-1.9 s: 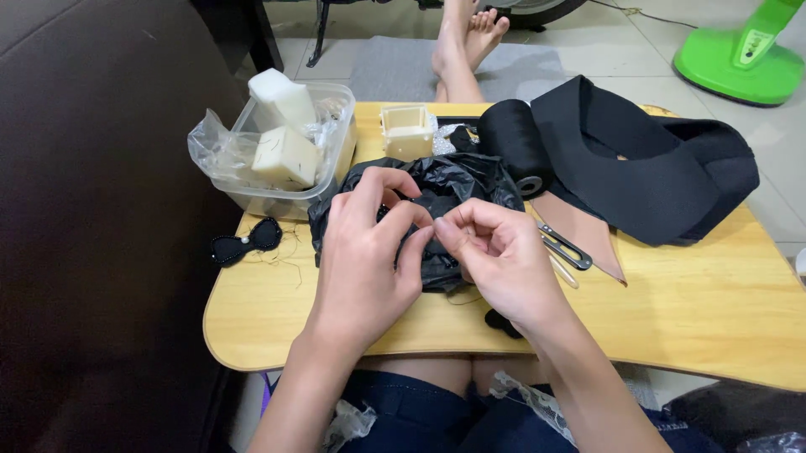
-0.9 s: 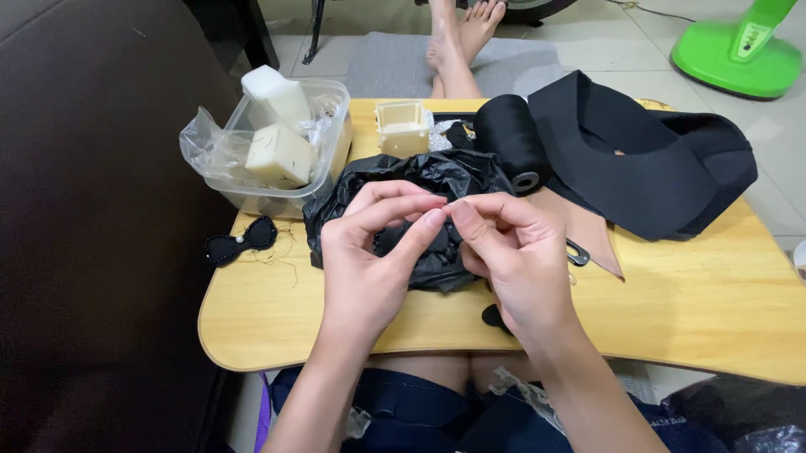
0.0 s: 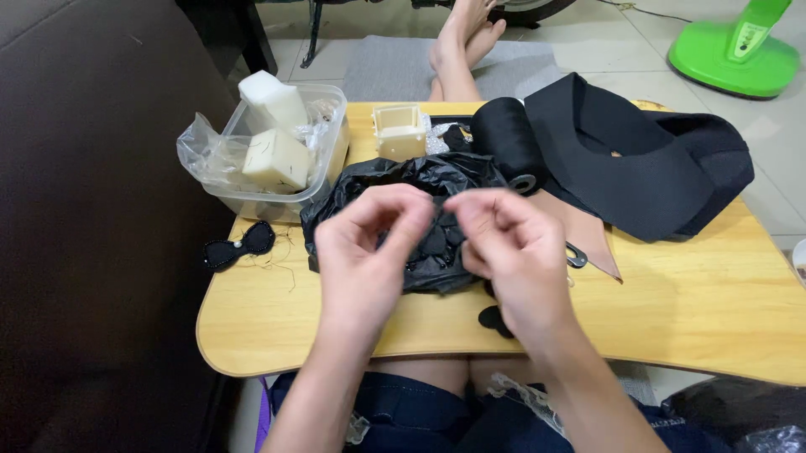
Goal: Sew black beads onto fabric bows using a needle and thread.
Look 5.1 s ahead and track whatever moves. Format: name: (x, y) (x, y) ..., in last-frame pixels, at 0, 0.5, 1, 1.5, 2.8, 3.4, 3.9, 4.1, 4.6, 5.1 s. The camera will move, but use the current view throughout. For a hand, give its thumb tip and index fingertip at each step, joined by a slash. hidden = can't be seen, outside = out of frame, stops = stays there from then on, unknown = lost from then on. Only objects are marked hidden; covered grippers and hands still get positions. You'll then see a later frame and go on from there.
black fabric bow with rhinestone: (495, 310) (495, 310) (495, 310) (542, 264) (377, 208) (372, 206) (356, 210) (353, 204) (353, 207) (360, 216)
needle with black thread: (443, 201) (620, 160) (530, 267) (540, 233) (579, 176) (568, 177) (399, 207) (403, 211) (419, 205) (421, 206)
left hand: (426, 215)/(428, 208) (221, 193)/(229, 197) (312, 241)/(329, 249) (371, 226)/(373, 223) (381, 220)/(356, 197) (370, 214)/(337, 189) (387, 205)/(361, 177) (378, 199)/(352, 173) (409, 208)/(384, 183) (409, 213)/(406, 199)
right hand: (466, 209)/(450, 209) (621, 172)/(616, 173) (516, 282)/(528, 278) (534, 250)/(542, 243) (576, 182)/(588, 172) (571, 184)/(578, 178) (397, 209)/(403, 213) (404, 215)/(408, 217) (420, 212)/(418, 216) (420, 209)/(418, 211)

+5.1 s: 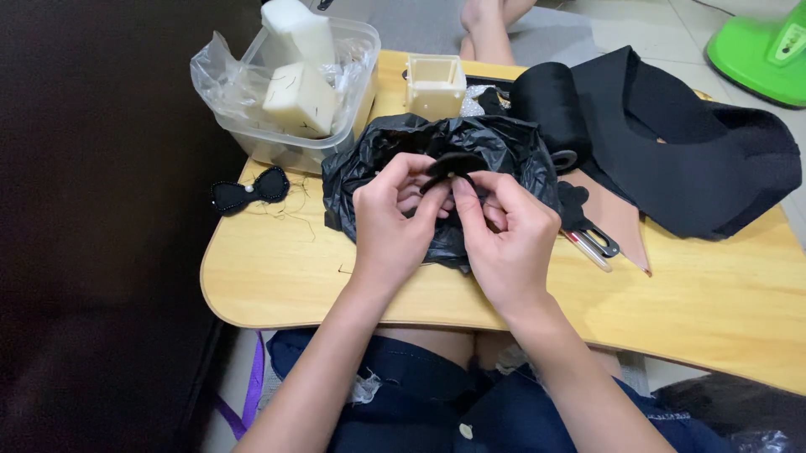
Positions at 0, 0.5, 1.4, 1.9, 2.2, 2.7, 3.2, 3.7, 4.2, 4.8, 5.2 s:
black fabric bow with rhinestone: (451, 172) (460, 173) (504, 162) (490, 164) (487, 169) (473, 164) (461, 178) (470, 179) (482, 171) (455, 184) (447, 192)
left hand: (443, 183)/(443, 168) (449, 191)/(452, 171) (454, 186)/(447, 173) (483, 215)/(475, 193) (469, 195)/(455, 226) (446, 179)/(453, 183) (433, 176)/(445, 173) (449, 178)/(450, 208) (413, 165)/(427, 172) (448, 175)/(451, 184) (433, 168)/(440, 182)
right hand: (460, 180)/(458, 182) (466, 179)/(459, 184) (504, 168)/(493, 187) (491, 174)/(481, 188) (492, 174)/(480, 189) (482, 173)/(470, 187) (469, 179)/(466, 184) (478, 172)/(470, 179) (495, 169)/(481, 178) (469, 179)/(460, 211) (462, 178)/(465, 235)

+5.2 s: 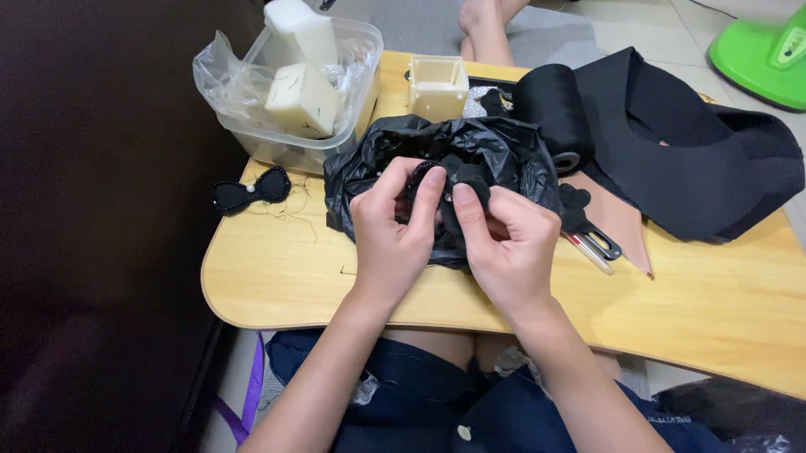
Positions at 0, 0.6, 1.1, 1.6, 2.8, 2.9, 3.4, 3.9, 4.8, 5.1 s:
black fabric bow with rhinestone: (448, 194) (458, 210) (492, 190) (491, 200) (467, 231) (467, 231) (470, 232) (471, 235) (520, 211) (535, 210)
left hand: (435, 170)/(442, 184) (422, 167)/(430, 216) (432, 147)/(440, 143) (474, 165)/(472, 161) (469, 194)/(468, 184) (469, 194)/(467, 184) (476, 197)/(473, 189) (478, 196)/(473, 190) (519, 189)/(508, 178) (533, 185)/(520, 172)
right hand: (463, 180)/(466, 237) (471, 179)/(472, 233) (511, 159)/(501, 223) (507, 166)/(502, 230) (488, 184)/(485, 188) (487, 184)/(485, 189) (489, 187)/(488, 192) (485, 192)/(487, 196) (495, 198)/(504, 195) (508, 198)/(521, 191)

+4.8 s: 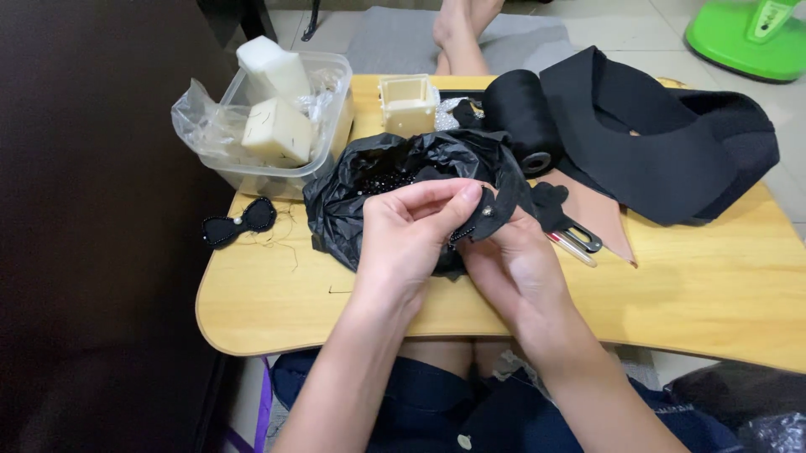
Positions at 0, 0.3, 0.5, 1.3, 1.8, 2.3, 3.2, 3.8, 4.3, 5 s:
black fabric bow with rhinestone: (486, 211) (499, 210) (502, 214) (461, 213) (472, 214) (492, 214) (487, 240) (489, 249) stops
needle with black thread: hidden hidden hidden hidden (529, 191) (524, 191) (478, 208) (470, 212) stops
left hand: (481, 191)/(472, 181) (493, 186)/(482, 174) (498, 190)/(487, 176) (435, 191)/(432, 180) (434, 195)/(435, 187) (456, 210)/(465, 208) (451, 218)/(461, 216) (451, 222)/(463, 221) stops
right hand: (458, 203)/(467, 198) (469, 202)/(480, 193) (474, 194)/(471, 182) (470, 196)/(469, 203) (483, 192)/(482, 201) (499, 182)/(492, 198) (495, 208)/(488, 205) (487, 215)/(482, 210) stops

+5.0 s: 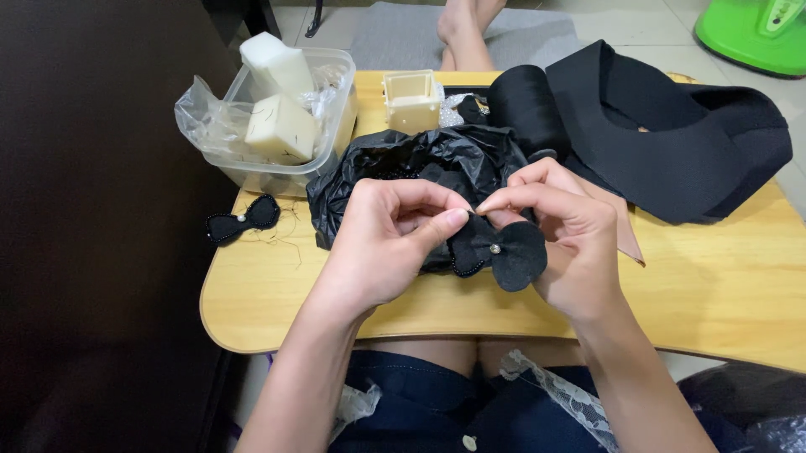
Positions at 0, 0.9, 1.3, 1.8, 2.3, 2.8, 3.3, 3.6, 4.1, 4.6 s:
black fabric bow with rhinestone: (495, 249) (494, 257) (497, 256) (502, 255) (506, 257) (507, 253) (490, 232) (484, 229) (484, 233) (453, 214)
needle with black thread: (475, 211) (474, 216) (476, 215) (479, 214) (481, 214) (477, 211) (465, 199) (460, 197) (462, 199) (425, 191)
left hand: (457, 222)/(469, 221) (459, 226)/(471, 226) (465, 228)/(476, 226) (467, 224)/(478, 225) (469, 225)/(481, 226) (471, 224)/(479, 223) (454, 211)/(465, 209) (447, 207)/(458, 205) (449, 212)/(460, 211) (414, 198)/(420, 201)
right hand: (491, 218)/(484, 209) (490, 225)/(484, 213) (489, 223)/(486, 213) (489, 222)/(487, 211) (490, 225)/(489, 213) (488, 228)/(482, 207) (488, 225)/(489, 187) (480, 214)/(477, 183) (489, 209)/(482, 179) (476, 225)/(477, 188)

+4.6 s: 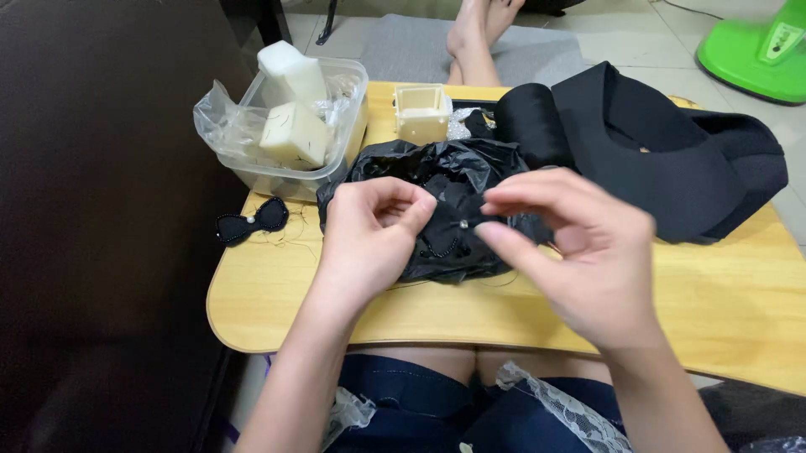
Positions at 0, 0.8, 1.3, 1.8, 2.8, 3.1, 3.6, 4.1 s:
black fabric bow with rhinestone: (463, 224) (458, 239) (395, 208) (273, 229) (284, 257) stops
needle with black thread: (436, 200) (445, 210) (572, 153) (669, 158) (522, 144) (526, 121) (506, 165) (462, 200)
left hand: (425, 207)/(431, 210) (436, 219)/(442, 224) (355, 196)/(364, 198) (226, 221)/(230, 219) (479, 213)/(503, 223) (491, 229)/(490, 254) (411, 206)/(426, 234) (383, 196)/(392, 229)
right hand: (487, 235)/(489, 199) (455, 217)/(451, 210) (578, 148)/(570, 160) (670, 161)/(652, 179) (523, 150)/(501, 172) (528, 126)/(508, 153) (511, 164)/(498, 167) (468, 204)/(456, 202)

